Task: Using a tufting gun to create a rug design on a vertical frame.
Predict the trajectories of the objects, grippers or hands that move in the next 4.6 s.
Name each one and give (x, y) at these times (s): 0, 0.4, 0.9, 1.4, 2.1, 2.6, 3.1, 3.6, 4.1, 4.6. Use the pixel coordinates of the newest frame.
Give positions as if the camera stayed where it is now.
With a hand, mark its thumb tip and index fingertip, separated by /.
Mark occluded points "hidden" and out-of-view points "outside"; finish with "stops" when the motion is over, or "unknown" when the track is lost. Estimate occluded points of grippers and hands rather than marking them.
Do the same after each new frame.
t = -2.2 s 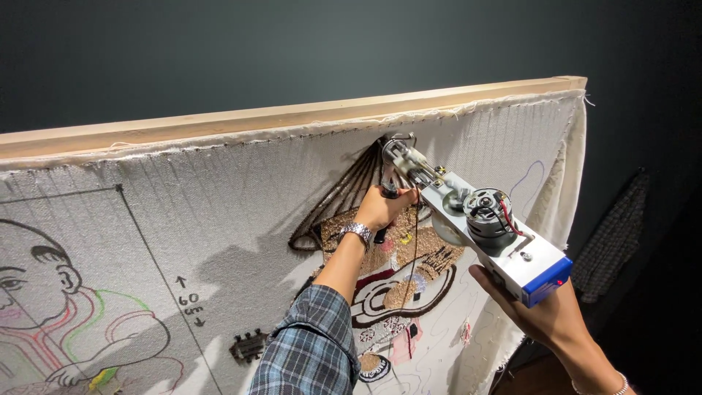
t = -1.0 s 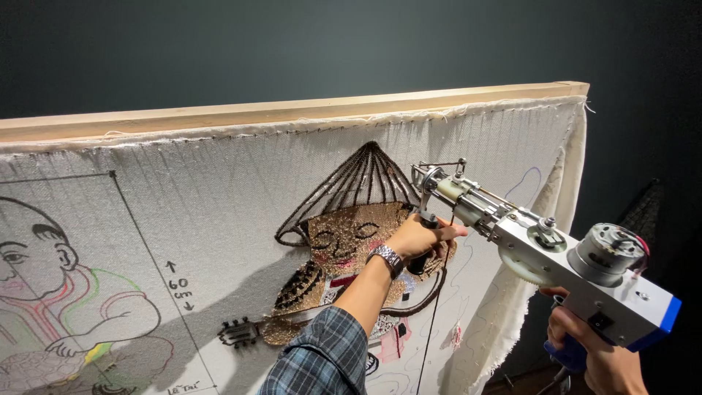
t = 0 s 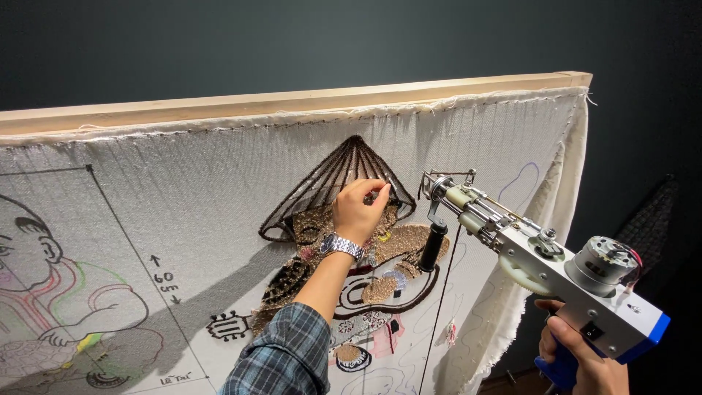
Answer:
silver and blue tufting gun: (546, 268) (550, 270) (557, 273) (559, 277) (561, 279) (559, 285) (536, 312) (482, 327) (470, 329) (374, 318)
left hand: (387, 185)/(382, 185) (379, 164)/(374, 162) (379, 163)/(375, 168) (384, 165)/(376, 164) (395, 193)/(390, 196) (389, 196)/(385, 196) (405, 273)/(395, 266) (419, 325)/(407, 304) (394, 323)/(395, 327) (319, 342)/(323, 342)
right hand: (552, 317)/(550, 307) (553, 317)/(550, 308) (560, 322)/(557, 313) (560, 326)/(559, 318) (562, 327)/(560, 320) (562, 335)/(559, 328) (542, 360)/(540, 350) (509, 386)/(500, 369) (518, 380)/(499, 371) (454, 233)/(451, 223)

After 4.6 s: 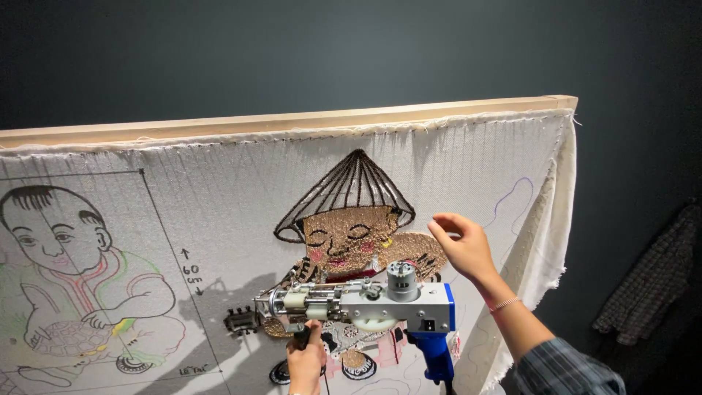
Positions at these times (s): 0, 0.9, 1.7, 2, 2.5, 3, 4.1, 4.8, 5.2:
silver and blue tufting gun: (367, 307) (350, 331) (356, 345) (353, 345) (359, 350) (370, 329) (454, 335) (452, 338) (427, 329)
left hand: (317, 323)/(322, 325) (299, 344)/(293, 348) (303, 350)/(303, 372) (301, 352)/(301, 375) (306, 358)/(305, 376) (319, 349)/(320, 349) (388, 308)/(388, 308) (382, 309)/(386, 308) (362, 309)/(365, 314)
right hand: (432, 226)/(432, 219) (388, 179)/(380, 167) (409, 206)/(413, 199) (413, 211)/(427, 197) (427, 217)/(436, 209) (458, 334)/(425, 339) outside/(462, 381) outside/(463, 391) (433, 394)/(429, 385)

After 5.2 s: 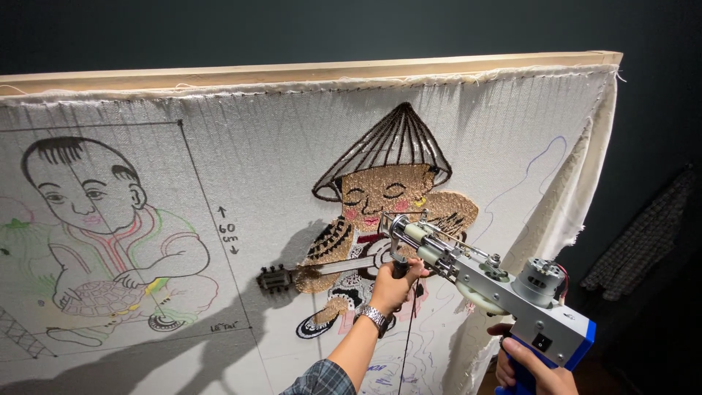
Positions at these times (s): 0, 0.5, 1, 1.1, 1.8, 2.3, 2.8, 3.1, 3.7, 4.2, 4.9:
silver and blue tufting gun: (493, 283) (466, 280) (474, 279) (485, 277) (532, 269) (528, 255) (525, 251) (526, 251) (523, 249) (506, 238) (494, 239)
left hand: (421, 264)/(420, 269) (401, 267)/(400, 266) (406, 261)/(406, 265) (414, 261)/(414, 267) (460, 250)/(456, 253) (456, 240)/(453, 245) (452, 241)/(447, 245) (455, 237)/(447, 241) (455, 233)/(448, 237) (443, 226)/(440, 234) (439, 221)/(432, 228)
right hand: (507, 341)/(495, 333) (482, 336)/(474, 330) (488, 330)/(475, 324) (497, 330)/(483, 322) (534, 315)/(522, 312) (531, 292)/(516, 290) (526, 287)/(512, 286) (526, 285)/(512, 285) (523, 282)/(508, 283) (503, 267)/(489, 271) (484, 269)/(484, 269)

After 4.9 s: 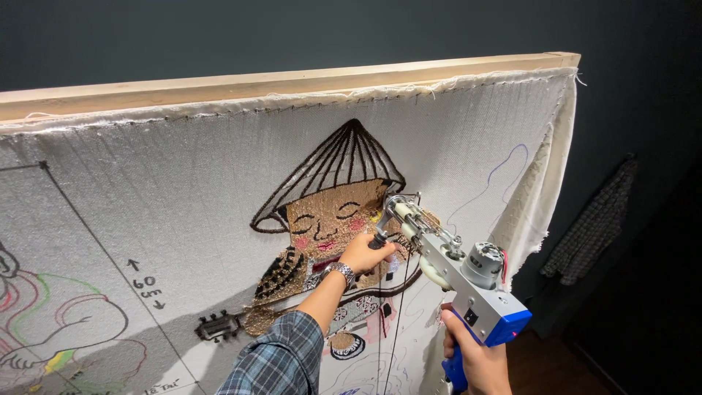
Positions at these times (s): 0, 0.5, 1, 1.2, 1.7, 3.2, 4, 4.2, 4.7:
left hand: (395, 248)/(389, 254) (391, 247)/(378, 257) (392, 246)/(373, 255) (390, 245)/(368, 255) (383, 239)/(365, 250) (387, 234)/(375, 243) (389, 230)/(377, 239) stops
right hand: (447, 313)/(446, 311) (447, 313)/(443, 310) (450, 310)/(440, 309) (440, 314)/(434, 310) (440, 310)/(433, 311) (440, 306)/(431, 309) (442, 304)/(435, 307) stops

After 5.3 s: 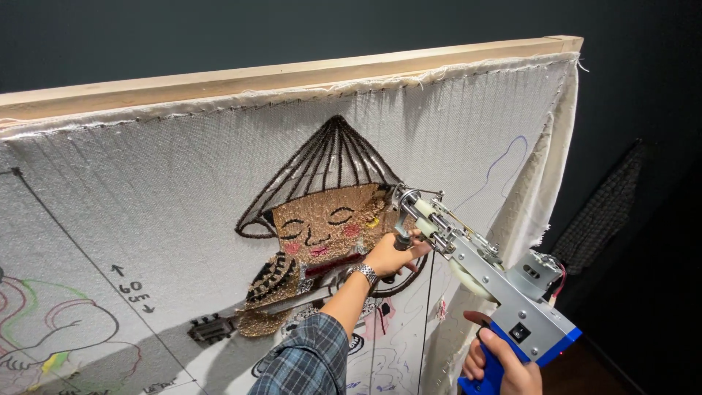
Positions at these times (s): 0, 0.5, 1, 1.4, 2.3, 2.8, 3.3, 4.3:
silver and blue tufting gun: (489, 275) (514, 278) (535, 273) (539, 278) (547, 280) (551, 286) stops
left hand: (423, 253)/(418, 238) (450, 252)/(437, 245) (463, 244)/(459, 250) (420, 220)/(420, 218) (416, 219)/(404, 227) (408, 187)/(403, 188) (412, 189)/(410, 185) (418, 188)/(413, 188)
right hand: (484, 331)/(469, 316) (516, 338)/(496, 320) (544, 334)/(519, 316) (549, 338)/(523, 318) (559, 342)/(532, 325) (562, 349)/(537, 330) (567, 349)/(544, 333) (566, 350)/(542, 333)

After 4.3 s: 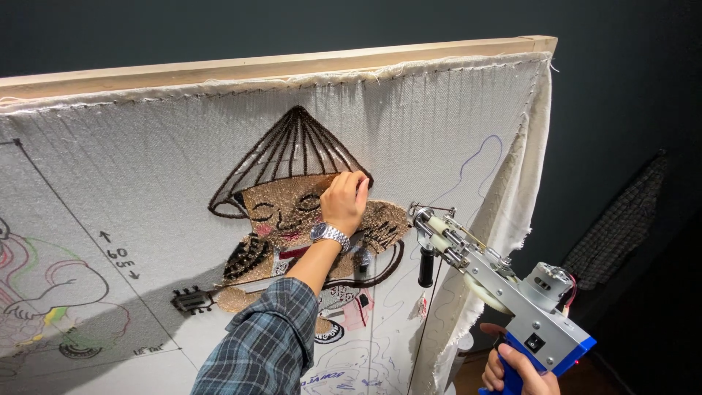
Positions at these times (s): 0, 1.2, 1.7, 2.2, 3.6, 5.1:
silver and blue tufting gun: (501, 285) (485, 287) (437, 286) (398, 294) (326, 302) (318, 300)
left hand: (368, 181)/(364, 181) (383, 243)/(375, 246) (369, 290)/(357, 275) (336, 295)/(330, 291) (273, 296)/(275, 302) (265, 290)/(270, 294)
right hand: (502, 346)/(487, 331) (488, 351)/(475, 332) (457, 353)/(438, 334) (424, 365)/(408, 347) (332, 374)/(336, 360) (320, 378)/(321, 358)

